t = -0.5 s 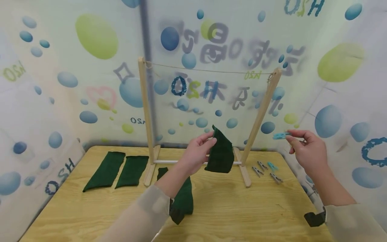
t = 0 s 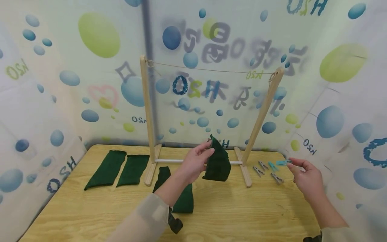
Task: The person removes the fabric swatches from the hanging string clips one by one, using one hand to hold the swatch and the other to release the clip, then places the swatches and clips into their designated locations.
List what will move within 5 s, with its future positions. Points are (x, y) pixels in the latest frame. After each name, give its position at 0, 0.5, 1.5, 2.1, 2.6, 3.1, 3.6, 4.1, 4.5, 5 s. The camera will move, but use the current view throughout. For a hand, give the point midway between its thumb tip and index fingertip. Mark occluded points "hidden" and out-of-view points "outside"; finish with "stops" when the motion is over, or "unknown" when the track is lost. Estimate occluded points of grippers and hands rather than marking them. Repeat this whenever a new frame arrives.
dark green fabric swatch: (218, 162) (217, 172) (216, 179) (228, 193) (217, 192) stops
turquoise plastic clothespin: (282, 163) (277, 185) (271, 187) stops
left hand: (210, 145) (210, 154) (210, 164) (220, 174) (209, 174) (211, 198) (208, 209) (209, 202) (209, 209) (209, 205)
right hand: (285, 161) (278, 180) (274, 189) stops

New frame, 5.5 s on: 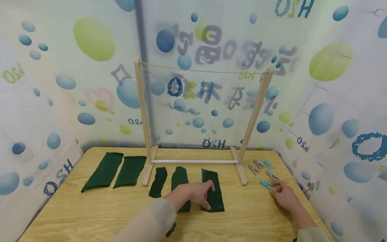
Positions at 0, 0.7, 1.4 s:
left hand: (210, 199) (205, 192) (194, 183)

